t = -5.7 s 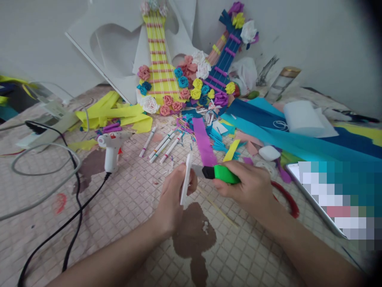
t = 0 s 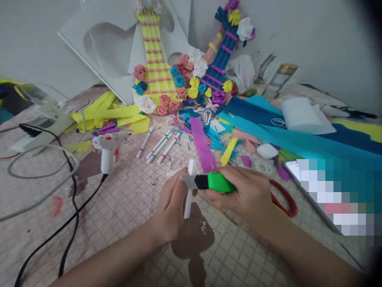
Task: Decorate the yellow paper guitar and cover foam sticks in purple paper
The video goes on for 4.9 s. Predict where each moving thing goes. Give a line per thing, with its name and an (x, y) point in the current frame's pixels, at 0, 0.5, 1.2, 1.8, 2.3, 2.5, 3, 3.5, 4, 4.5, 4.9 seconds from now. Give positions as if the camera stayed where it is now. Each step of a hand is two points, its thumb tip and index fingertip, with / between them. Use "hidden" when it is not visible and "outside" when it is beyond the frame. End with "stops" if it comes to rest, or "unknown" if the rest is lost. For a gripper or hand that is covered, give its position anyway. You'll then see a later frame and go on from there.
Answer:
green utility knife: (220, 183) (222, 179) (224, 176) (225, 175) (225, 174) (226, 172) (231, 162) (231, 169) (231, 171) (228, 174) (228, 174)
white foam stick: (190, 188) (188, 188) (187, 191) (189, 189) (191, 190) (190, 191) (192, 198) (198, 185) (199, 184) (201, 175) (199, 173)
left hand: (187, 175)/(195, 195) (182, 174)/(192, 196) (181, 173)/(189, 200) (182, 172)/(192, 198) (185, 173)/(192, 198) (185, 174)/(192, 201) (187, 176)/(192, 207) (198, 173)/(193, 193) (199, 173)/(195, 190) (204, 170)/(202, 181) (200, 168)/(199, 180)
right hand: (203, 188)/(220, 185) (206, 185)/(222, 183) (208, 184)/(221, 177) (208, 181)/(222, 177) (209, 179)/(222, 176) (210, 180)/(224, 176) (218, 164)/(232, 169) (209, 170)/(205, 166) (211, 162)/(217, 173) (204, 176)/(203, 171) (207, 169)/(213, 180)

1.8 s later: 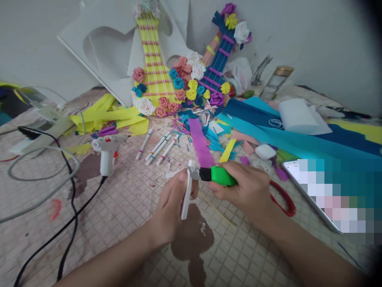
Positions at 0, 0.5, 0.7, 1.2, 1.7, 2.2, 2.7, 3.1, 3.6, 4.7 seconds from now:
green utility knife: (223, 176) (223, 175) (224, 173) (229, 163) (230, 170) (230, 172) (226, 175) (227, 175) (226, 175) (227, 178)
white foam stick: (188, 190) (190, 191) (189, 192) (192, 199) (197, 186) (198, 185) (200, 176) (198, 174) (199, 174) (190, 168)
left hand: (181, 173)/(191, 199) (184, 174)/(191, 199) (184, 175)/(191, 202) (186, 177)/(192, 208) (197, 174)/(193, 194) (198, 174)/(194, 192) (203, 171)/(201, 182) (199, 169)/(198, 181) (201, 169)/(200, 180) (191, 162)/(192, 174)
right hand: (207, 182)/(221, 178) (208, 180)/(221, 177) (209, 181)/(223, 177) (217, 165)/(231, 169) (208, 171)/(204, 167) (210, 163)/(216, 174) (203, 177)/(202, 172) (206, 170)/(212, 181) (205, 170)/(208, 178) (207, 167)/(210, 177)

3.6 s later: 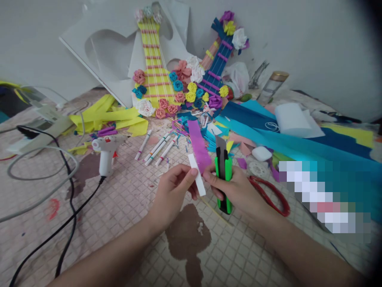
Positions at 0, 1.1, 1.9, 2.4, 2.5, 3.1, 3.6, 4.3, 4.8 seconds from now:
green utility knife: (223, 175) (224, 178) (226, 163) (222, 166) (223, 164) (222, 172) (229, 168) stops
white foam stick: (197, 175) (188, 168) (188, 151) (202, 172) (199, 168) (190, 164) (203, 173) (203, 176) (204, 176)
left hand: (199, 169)/(198, 180) (189, 163)/(190, 174) (191, 165)/(188, 156) (206, 175)/(203, 176) (202, 171)/(200, 172) (191, 164)/(193, 170) (207, 179)/(204, 176) (184, 159)/(181, 176) (201, 178)/(201, 181)
right hand: (203, 171)/(206, 178) (205, 168)/(207, 177) (216, 154)/(214, 149) (214, 158)/(212, 166) (221, 154)/(215, 166) (208, 170)/(207, 163) (212, 163)/(218, 170) (210, 163)/(216, 171) (209, 164)/(212, 168)

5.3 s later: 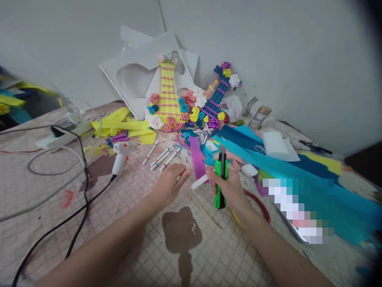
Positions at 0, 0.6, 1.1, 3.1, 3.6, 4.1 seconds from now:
green utility knife: (221, 179) (229, 170) (225, 171) (214, 206) (214, 206) hidden
white foam stick: (200, 182) (192, 166) (185, 166) (175, 183) stops
left hand: (191, 173)/(190, 183) (189, 174)/(192, 170) (187, 168)/(185, 177) (172, 161)/(171, 159) (175, 163)/(173, 161) (197, 184)/(199, 174)
right hand: (206, 172)/(210, 177) (222, 158)/(224, 164) (222, 162)/(220, 165) unknown

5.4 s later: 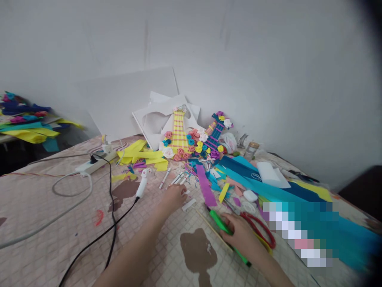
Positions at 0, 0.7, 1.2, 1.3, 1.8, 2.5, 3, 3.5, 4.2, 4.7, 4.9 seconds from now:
green utility knife: (227, 233) (230, 223) (226, 220) (225, 217) (202, 187) (184, 180) stops
white foam stick: (189, 205) (189, 205) (189, 205) (189, 205) hidden hidden (197, 196) (196, 200) (200, 198) (200, 196) (198, 192)
left hand: (187, 196)/(185, 192) (192, 196)/(190, 193) (192, 198)/(189, 195) (192, 199)/(190, 196) (195, 206)/(190, 203) (192, 203)/(191, 204) (201, 199)/(201, 198) (200, 203)/(201, 202) (203, 201)/(204, 200) (203, 196)/(200, 206) (199, 196)/(198, 204)
right hand: (224, 230)/(219, 217) (224, 210)/(219, 210) (222, 223)/(216, 201) (223, 224)/(216, 199) (196, 184)/(195, 182) (188, 178)/(187, 176) (199, 197)/(195, 196) (200, 198)/(200, 199) (204, 196)/(203, 198) (206, 195)/(205, 195) (225, 177)/(225, 176)

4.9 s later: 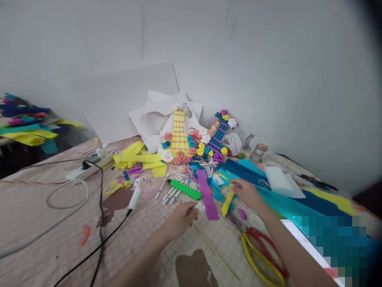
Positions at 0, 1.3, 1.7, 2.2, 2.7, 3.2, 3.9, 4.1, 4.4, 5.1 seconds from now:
white foam stick: (198, 206) (199, 213) (200, 214) (200, 214) (200, 214) (201, 214) (202, 236) (198, 231) stops
white foam stick: hidden hidden hidden hidden hidden hidden hidden (198, 240) (195, 239) (190, 237)
wide purple paper piece: hidden hidden (241, 169) (255, 164) (242, 170) (245, 164) (234, 168) (220, 187) (199, 201) (163, 201)
long turquoise paper sheet: (286, 206) (315, 216) (311, 215) (320, 219) (309, 211) (304, 218) stops
left hand: (198, 210)/(197, 220) (199, 214)/(202, 212) (199, 215)/(202, 214) (199, 215)/(202, 215) (199, 216)/(202, 215) (199, 216)/(203, 216) (199, 241)/(210, 242) (209, 246)/(210, 209) (191, 194)/(193, 192) (179, 192)/(181, 194)
right hand: (228, 185)/(228, 183) (252, 178)/(252, 172) (250, 175)/(251, 170) (258, 170)/(260, 167) (241, 171)/(242, 168) (244, 158)/(245, 156) (243, 160)/(242, 158) (226, 179)/(228, 173) (212, 184)/(211, 184) (241, 178)/(239, 177)

